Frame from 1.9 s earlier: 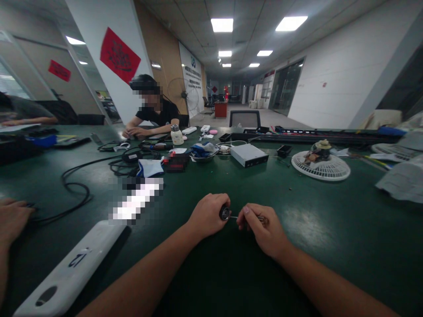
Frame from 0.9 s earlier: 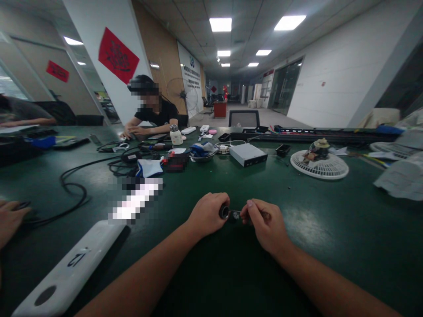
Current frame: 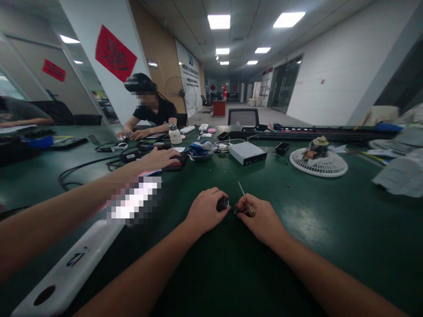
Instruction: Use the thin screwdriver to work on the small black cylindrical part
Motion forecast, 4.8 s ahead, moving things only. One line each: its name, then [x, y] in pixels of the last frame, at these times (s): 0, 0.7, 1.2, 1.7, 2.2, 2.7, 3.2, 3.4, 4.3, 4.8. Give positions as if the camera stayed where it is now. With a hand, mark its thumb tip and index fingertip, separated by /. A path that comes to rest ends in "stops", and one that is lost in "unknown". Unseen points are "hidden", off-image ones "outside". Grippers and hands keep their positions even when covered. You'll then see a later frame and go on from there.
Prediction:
thin screwdriver: [247, 202] [247, 202] [242, 209] [248, 192] [251, 194] [247, 195] [244, 198] [244, 197] [247, 202] [246, 207]
small black cylindrical part: [223, 203] [226, 208] [222, 202] [227, 208] [228, 211] [229, 213] [228, 213] [229, 211] [223, 203] [222, 204]
small round metal cap: [237, 211] [240, 228] hidden hidden hidden hidden hidden hidden hidden hidden
left hand: [228, 208]/[228, 201] [231, 214]/[233, 206] [227, 206]/[225, 198] [231, 215]/[231, 206] [235, 217]/[232, 208] [237, 224]/[235, 211] [229, 220]/[236, 213] [230, 218]/[237, 209] [227, 204]/[223, 203] [227, 207]/[223, 207]
right hand: [240, 214]/[238, 210] [239, 213]/[241, 213] [241, 234]/[239, 223] [237, 211]/[243, 207] [238, 208]/[246, 207] [238, 212]/[244, 207] [237, 213]/[238, 208] [238, 211]/[238, 206] [246, 202]/[249, 204] [246, 207]/[249, 210]

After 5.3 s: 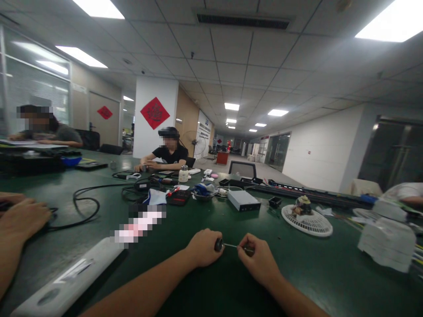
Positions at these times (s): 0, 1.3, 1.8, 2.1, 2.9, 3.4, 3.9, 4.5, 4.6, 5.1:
right hand: [239, 248]/[240, 252] [237, 255]/[236, 256] [239, 250]/[233, 249] [238, 255]/[232, 257] [242, 250]/[237, 252] [239, 255]/[235, 256] [239, 253]/[235, 255] stops

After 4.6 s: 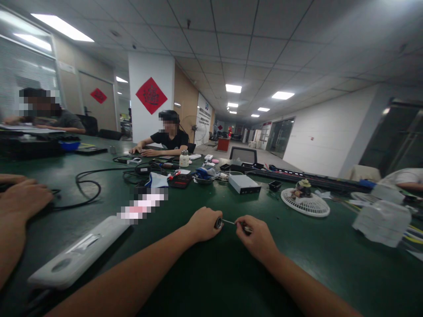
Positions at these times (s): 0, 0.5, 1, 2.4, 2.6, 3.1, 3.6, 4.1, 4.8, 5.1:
thin screwdriver: [238, 225] [236, 228] [237, 227] [237, 226] [237, 232] [238, 228] [239, 228] [239, 228] [238, 213] [239, 214]

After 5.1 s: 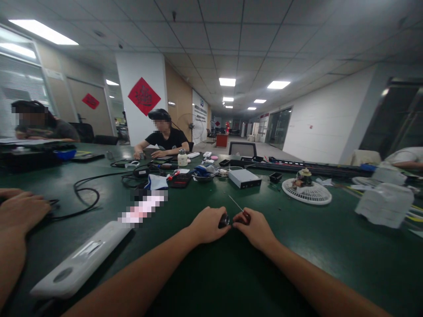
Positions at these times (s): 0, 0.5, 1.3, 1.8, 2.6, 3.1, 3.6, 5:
thin screwdriver: [241, 209] [242, 208] [240, 214] [241, 222] [239, 224] [240, 221] [242, 222] [246, 210]
left hand: [230, 227]/[225, 220] [234, 235]/[233, 225] [229, 227]/[225, 218] [222, 220]/[220, 213] [223, 222]/[221, 215] [224, 223]/[221, 216] [225, 224]/[223, 216] [234, 234]/[233, 221]
right hand: [236, 225]/[237, 223] [236, 224]/[241, 224] [242, 215]/[244, 226] [243, 222]/[239, 225] [240, 225]/[236, 227] [240, 223]/[236, 226] [243, 222]/[242, 226] [238, 222]/[240, 222]

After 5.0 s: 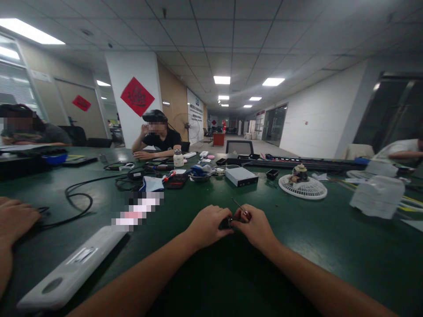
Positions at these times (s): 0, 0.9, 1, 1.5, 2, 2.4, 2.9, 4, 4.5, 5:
thin screwdriver: [242, 209] [241, 207] [237, 211] [236, 223] [239, 220] [240, 211] [234, 211] [237, 209] [235, 223] [236, 226]
small black cylindrical part: [225, 223] [216, 214] [213, 212] [217, 216] [220, 217] [216, 214] [218, 216] [219, 218] [217, 220] [219, 223]
small round metal cap: hidden [219, 214] [215, 212] [219, 217] [226, 227] [226, 227] hidden [221, 218] [219, 221] [220, 224]
left hand: [231, 234]/[230, 221] [218, 218]/[218, 211] [215, 214]/[215, 210] [217, 218]/[218, 214] [221, 222]/[222, 215] [219, 219]/[219, 212] [222, 222]/[221, 214] [219, 221]/[221, 214] [215, 220]/[216, 217] [216, 223]/[218, 220]
right hand: [235, 222]/[237, 222] [240, 211]/[238, 219] [238, 216]/[233, 215] [236, 225]/[227, 220] [239, 223]/[232, 221] [238, 218]/[242, 226] [232, 227]/[233, 225] [238, 210]/[242, 226] [234, 222]/[232, 230] [234, 225]/[232, 231]

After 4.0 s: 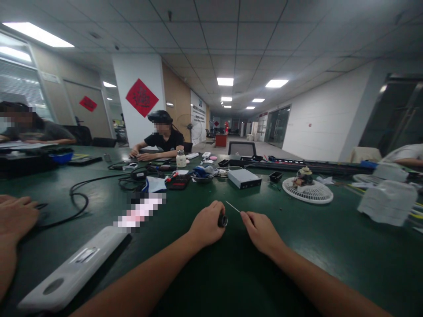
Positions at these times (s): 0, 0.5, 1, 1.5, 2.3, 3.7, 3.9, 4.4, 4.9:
thin screwdriver: [241, 212] [238, 226] [239, 229] [242, 222] [246, 212] [239, 227] [242, 225] [244, 226] [247, 215]
small black cylindrical part: [222, 220] [220, 223] [222, 226] [220, 221] [229, 227] [221, 222] [221, 220] [224, 223] [221, 217]
left hand: [221, 223]/[224, 217] [217, 222]/[218, 220] [219, 225]/[221, 223] [217, 221]/[219, 218] [232, 232]/[231, 224] [220, 223]/[222, 218] [221, 222]/[223, 218] [225, 227]/[227, 221] [225, 222]/[225, 213]
right hand: [241, 213]/[245, 230] [237, 225]/[235, 233] [237, 229]/[235, 235] [239, 227]/[248, 235] [239, 230]/[237, 227] [239, 230]/[229, 225] [242, 228]/[232, 226] [244, 229]/[237, 229] [243, 234]/[246, 231]

